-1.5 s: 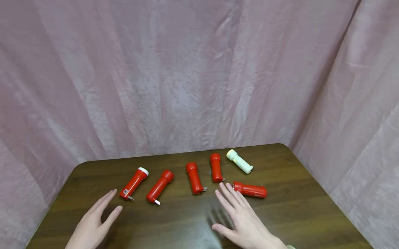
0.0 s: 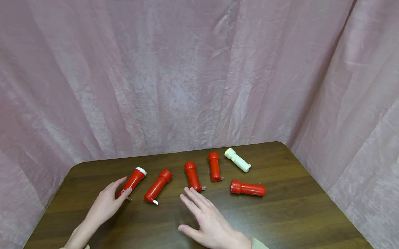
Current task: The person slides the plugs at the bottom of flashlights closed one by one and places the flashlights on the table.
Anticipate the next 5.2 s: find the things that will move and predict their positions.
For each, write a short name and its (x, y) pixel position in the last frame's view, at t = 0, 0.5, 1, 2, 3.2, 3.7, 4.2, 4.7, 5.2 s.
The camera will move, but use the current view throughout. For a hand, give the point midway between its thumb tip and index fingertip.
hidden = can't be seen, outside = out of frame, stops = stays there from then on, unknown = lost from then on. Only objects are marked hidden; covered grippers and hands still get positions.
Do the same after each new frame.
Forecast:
red flashlight with white rim: (132, 183) (132, 183) (132, 182) (133, 183) (134, 187) (138, 186) (140, 188) (145, 190) (148, 190)
left hand: (129, 182) (131, 179) (132, 179) (133, 180) (135, 182) (138, 181) (141, 183) (146, 184) (149, 184)
right hand: (178, 210) (172, 208) (166, 207) unknown

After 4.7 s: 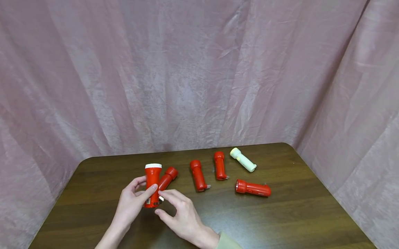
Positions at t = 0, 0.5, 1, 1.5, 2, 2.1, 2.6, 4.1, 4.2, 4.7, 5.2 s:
red flashlight with white rim: (152, 186) (156, 186) (158, 187) (159, 187) (159, 188) (160, 188) (163, 187) stops
left hand: (153, 181) (156, 180) (157, 181) (157, 181) (157, 182) (158, 182) (160, 182) stops
right hand: (155, 201) (158, 200) (162, 201) (163, 201) (163, 202) (164, 202) (166, 201) stops

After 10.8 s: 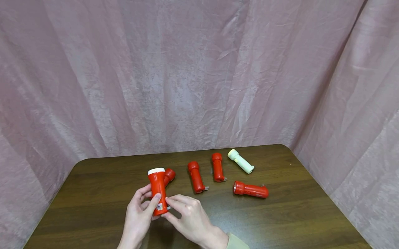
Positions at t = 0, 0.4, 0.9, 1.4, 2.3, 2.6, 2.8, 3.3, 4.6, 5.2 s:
red flashlight with white rim: (158, 192) (159, 192) (159, 192) (159, 192) (153, 196) (151, 199) (149, 200) (145, 202) (131, 214) (129, 217)
left hand: (155, 188) (156, 189) (156, 189) (156, 189) (151, 192) (149, 195) (147, 196) (142, 199) (130, 211) (127, 214)
right hand: (161, 206) (161, 207) (160, 208) (160, 208) (157, 209) (153, 212) (150, 214) (145, 217) (133, 231) (132, 235)

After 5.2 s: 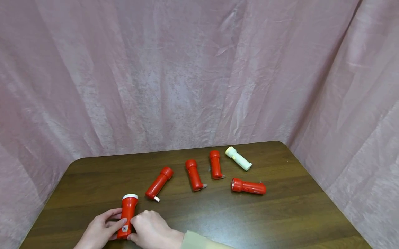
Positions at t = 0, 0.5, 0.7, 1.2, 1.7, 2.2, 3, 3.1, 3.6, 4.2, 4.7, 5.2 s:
red flashlight with white rim: (127, 216) (126, 217) (125, 217) (122, 216) (122, 215) (125, 215) (135, 216) stops
left hand: (125, 214) (125, 215) (124, 215) (121, 214) (121, 213) (120, 210) (124, 194) (126, 193) (137, 190) (151, 186) (157, 178) (158, 176)
right hand: (130, 235) (130, 234) (129, 234) (127, 232) (126, 233) (125, 228) (141, 219) (144, 217) (154, 212) (165, 206) (169, 201) (169, 194)

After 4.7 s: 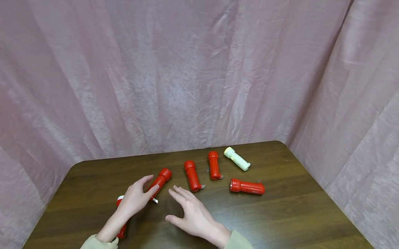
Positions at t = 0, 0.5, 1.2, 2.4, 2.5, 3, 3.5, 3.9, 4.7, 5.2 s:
right hand: (166, 202) (166, 195) (166, 194) (166, 192) (166, 192) (162, 194) (158, 195) (159, 196) (163, 198) (166, 199)

